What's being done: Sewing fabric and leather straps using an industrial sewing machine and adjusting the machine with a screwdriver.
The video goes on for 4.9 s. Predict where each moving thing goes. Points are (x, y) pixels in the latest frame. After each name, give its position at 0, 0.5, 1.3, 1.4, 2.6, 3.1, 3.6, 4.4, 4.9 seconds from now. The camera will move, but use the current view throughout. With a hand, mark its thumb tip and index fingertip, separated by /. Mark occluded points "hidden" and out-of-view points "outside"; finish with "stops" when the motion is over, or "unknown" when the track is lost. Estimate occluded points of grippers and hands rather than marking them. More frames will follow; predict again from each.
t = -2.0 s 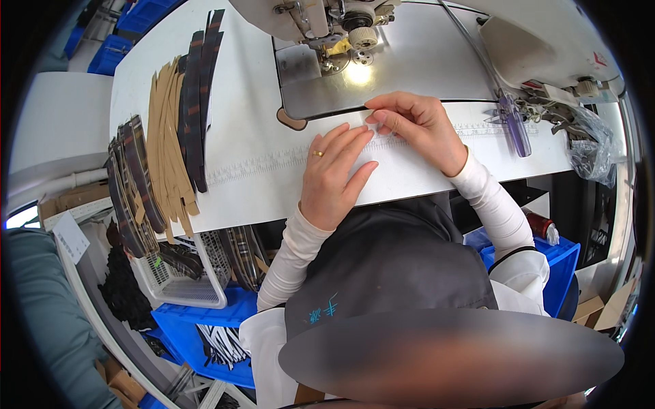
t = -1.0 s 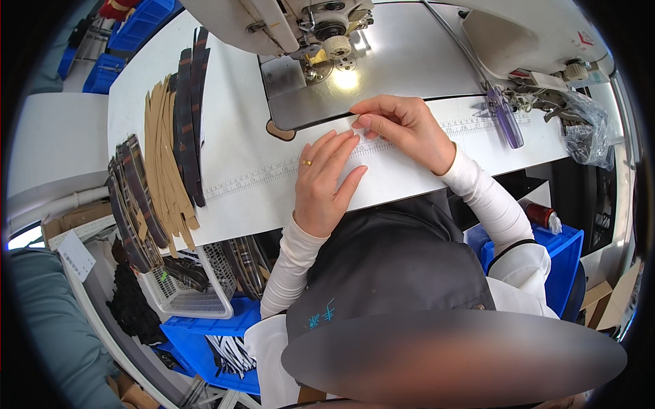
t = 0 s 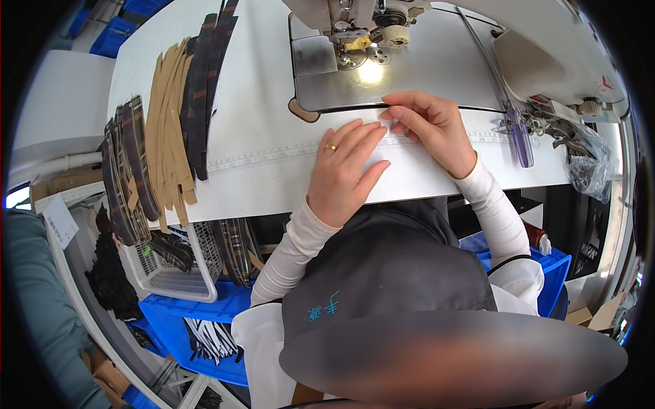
right hand: (397, 110)/(385, 101) (401, 104)/(387, 96) (375, 44)/(365, 48) (373, 43)/(364, 48) (369, 41)/(364, 51) (369, 42)/(364, 54) (377, 44)/(369, 50) (395, 37)/(383, 35) (426, 14)/(417, 10)

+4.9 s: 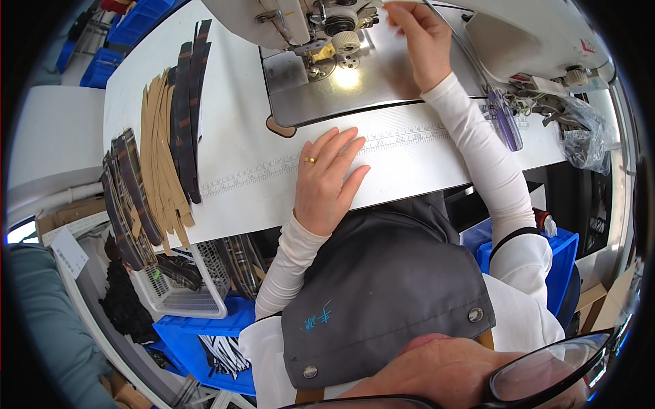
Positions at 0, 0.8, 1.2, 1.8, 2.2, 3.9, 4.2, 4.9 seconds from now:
left hand: (362, 168)/(361, 141) (371, 172)/(368, 143) stops
right hand: (389, 10)/(380, 8) (406, 19)/(394, 18) (402, 14)/(398, 6) (394, 9)/(394, 8) (381, 18)/(380, 17) (374, 14)/outside (371, 15)/outside (378, 16)/(364, 3)

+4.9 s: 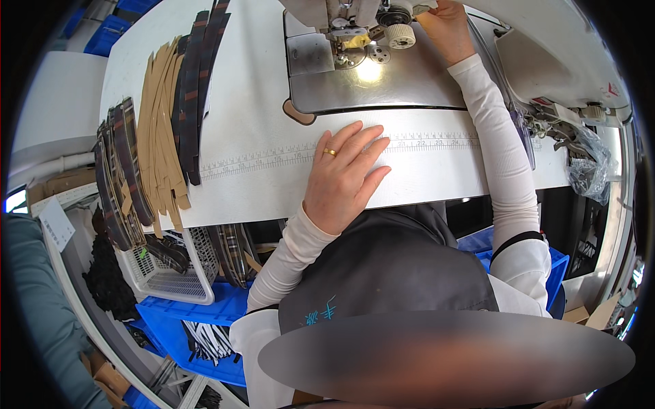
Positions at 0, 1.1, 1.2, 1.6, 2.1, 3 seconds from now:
right hand: (412, 14)/outside (416, 17)/(401, 3) (416, 16)/(401, 2) (417, 20)/(407, 19) (413, 13)/(401, 5) (381, 44)/(371, 45)

